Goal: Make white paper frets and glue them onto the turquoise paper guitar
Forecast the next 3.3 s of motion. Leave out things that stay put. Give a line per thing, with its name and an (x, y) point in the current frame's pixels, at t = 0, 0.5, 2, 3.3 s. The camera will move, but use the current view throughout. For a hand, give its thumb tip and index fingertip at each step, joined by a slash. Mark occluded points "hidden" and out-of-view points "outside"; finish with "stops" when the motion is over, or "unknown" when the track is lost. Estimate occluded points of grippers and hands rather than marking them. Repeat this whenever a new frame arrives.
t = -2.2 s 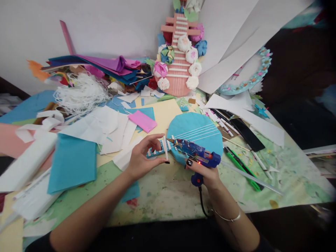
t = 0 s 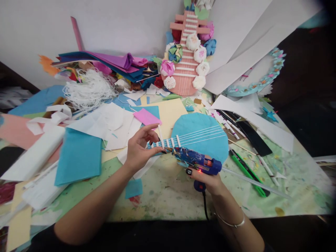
small white paper fret: (161, 137) (161, 137) (167, 147) (165, 145)
left hand: (161, 150)/(154, 125) (161, 150)/(154, 125) (166, 165)/(162, 134) (166, 164)/(164, 135)

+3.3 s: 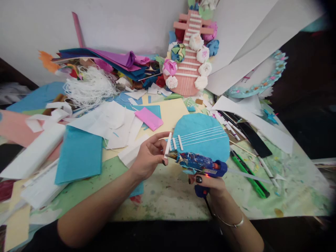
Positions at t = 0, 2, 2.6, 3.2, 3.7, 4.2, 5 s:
blue hot glue gun: hidden outside (294, 174) (306, 184) stops
small white paper fret: (168, 146) (175, 148) (177, 151) (183, 143) (181, 143) stops
left hand: (170, 164)/(167, 135) (173, 160)/(169, 135) (173, 164)/(169, 137) (182, 154)/(179, 136) stops

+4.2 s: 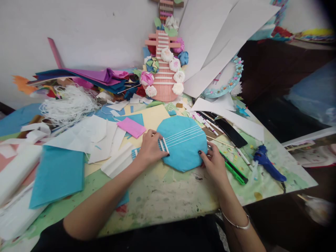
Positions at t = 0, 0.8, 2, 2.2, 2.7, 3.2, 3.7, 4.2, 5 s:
small white paper fret: (162, 146) (162, 144) (162, 144) (162, 144) (162, 144) (162, 145) hidden hidden (188, 90)
turquoise paper guitar: (180, 142) (180, 142) (180, 142) (180, 142) (180, 142) (180, 142) (180, 142) (180, 141) (200, 106)
left hand: (162, 154)/(158, 140) (163, 154)/(158, 139) (164, 154)/(160, 137) (164, 153)/(161, 137) (165, 151)/(161, 138) (164, 153)/(160, 137) (165, 165)/(167, 148) (165, 162)/(164, 143) (136, 140)/(137, 134)
right hand: (198, 153)/(202, 144) (198, 153)/(202, 144) (198, 153)/(202, 145) (198, 153)/(202, 145) (198, 153)/(202, 145) (198, 153)/(201, 144) (198, 153)/(201, 145) (197, 153)/(201, 145) (192, 140)/(200, 136)

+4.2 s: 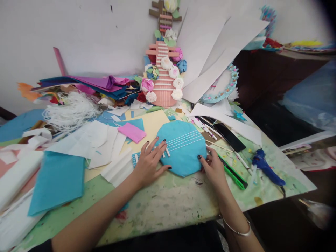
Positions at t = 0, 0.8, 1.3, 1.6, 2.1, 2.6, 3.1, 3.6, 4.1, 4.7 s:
small white paper fret: hidden (186, 97) (143, 91) (139, 82) (159, 79) (161, 81) stops
turquoise paper guitar: (180, 146) (198, 113) (144, 110) (139, 98) (159, 95) stops
left hand: (165, 168)/(164, 148) (137, 146)/(138, 140) (117, 118)/(116, 115) (113, 99)/(111, 98) (137, 90)/(138, 90) (129, 88)/(128, 87) (144, 129)/(145, 131) (146, 167)/(153, 166) (148, 172)/(156, 170) (150, 175)/(159, 173)
right hand: (197, 158)/(200, 150) (191, 145)/(198, 141) (164, 142)/(173, 137) (172, 137)/(177, 134) (170, 142)/(173, 137) (168, 143)/(171, 139) (161, 147)/(165, 151) (147, 163)/(150, 164) (156, 166)/(156, 171) (158, 168)/(160, 173)

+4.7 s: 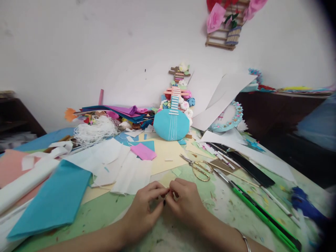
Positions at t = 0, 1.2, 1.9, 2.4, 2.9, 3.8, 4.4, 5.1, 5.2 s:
creased white paper sheet: (133, 175) (133, 175) (133, 175) (136, 177) (140, 181) (162, 173) (158, 181) (162, 185) (163, 185)
left hand: (159, 203)/(170, 200) (158, 202)/(170, 200) (158, 196)/(167, 191) (129, 158)/(130, 158) (141, 162)/(141, 161) (135, 159)/(142, 160) (137, 169)/(145, 168) (156, 203)/(155, 204) (159, 206)/(159, 197)
right hand: (169, 196)/(171, 202) (169, 197)/(168, 202) (172, 194)/(173, 199) (184, 169)/(188, 177) (163, 190)/(161, 171) (181, 181)/(172, 185) (169, 197)/(165, 196) (169, 201)/(166, 202) (169, 199)/(167, 204)

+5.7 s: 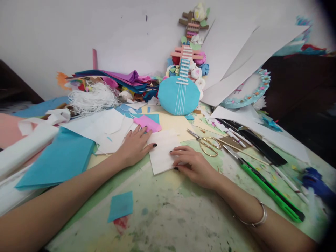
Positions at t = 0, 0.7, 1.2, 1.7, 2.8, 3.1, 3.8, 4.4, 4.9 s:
creased white paper sheet: (164, 150) (167, 151) (167, 151) (188, 140) (157, 135) (158, 134) (167, 144) (159, 144) (166, 151)
left hand: (149, 144)/(147, 131) (165, 201)/(182, 201) (149, 154)/(166, 146) (173, 160)/(167, 122) (144, 134)/(146, 128) (147, 127)/(140, 139) (157, 138)/(159, 143) (147, 129)/(147, 129) (163, 167)/(158, 163)
right hand: (175, 167)/(171, 172) (175, 176)/(166, 175) (215, 145)/(217, 146) (197, 154)/(201, 155) unknown

